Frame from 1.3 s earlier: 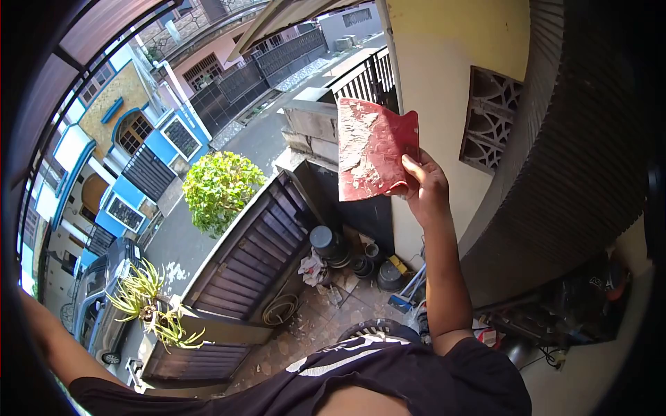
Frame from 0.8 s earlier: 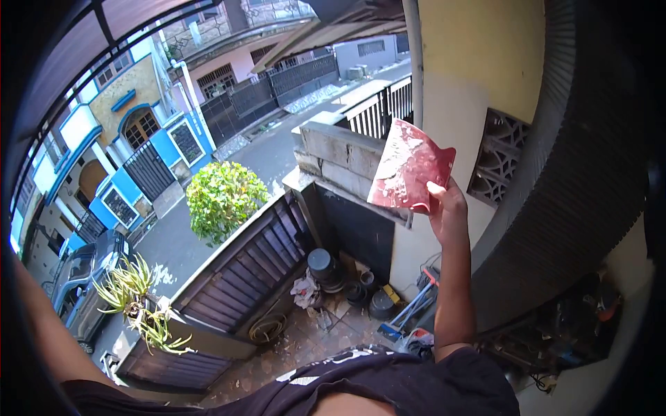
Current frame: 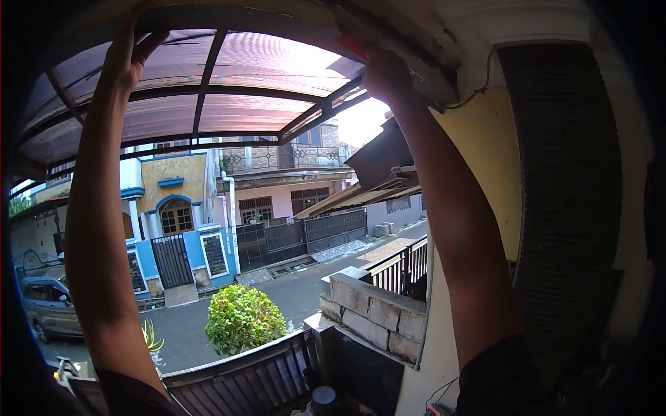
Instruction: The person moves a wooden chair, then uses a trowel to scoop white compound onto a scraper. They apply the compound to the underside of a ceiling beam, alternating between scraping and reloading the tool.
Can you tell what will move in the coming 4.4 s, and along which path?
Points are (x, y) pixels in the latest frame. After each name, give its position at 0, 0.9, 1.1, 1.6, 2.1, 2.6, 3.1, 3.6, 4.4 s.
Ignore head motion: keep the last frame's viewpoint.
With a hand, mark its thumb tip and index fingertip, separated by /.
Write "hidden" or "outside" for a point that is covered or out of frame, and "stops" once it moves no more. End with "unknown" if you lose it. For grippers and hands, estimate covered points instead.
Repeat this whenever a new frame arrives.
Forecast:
red plastic scraper: (356, 47) (426, 52) (419, 52) (406, 55) (357, 28) (388, 54) (380, 46) (369, 37) (448, 67)
right hand: (378, 68)/(368, 51) (430, 42)/(432, 41) (418, 41)/(423, 38) (395, 38)/(399, 36) (351, 15)/(355, 14) (352, 24)/(354, 19) (393, 29)/(390, 22) outside (449, 50)/(446, 47)

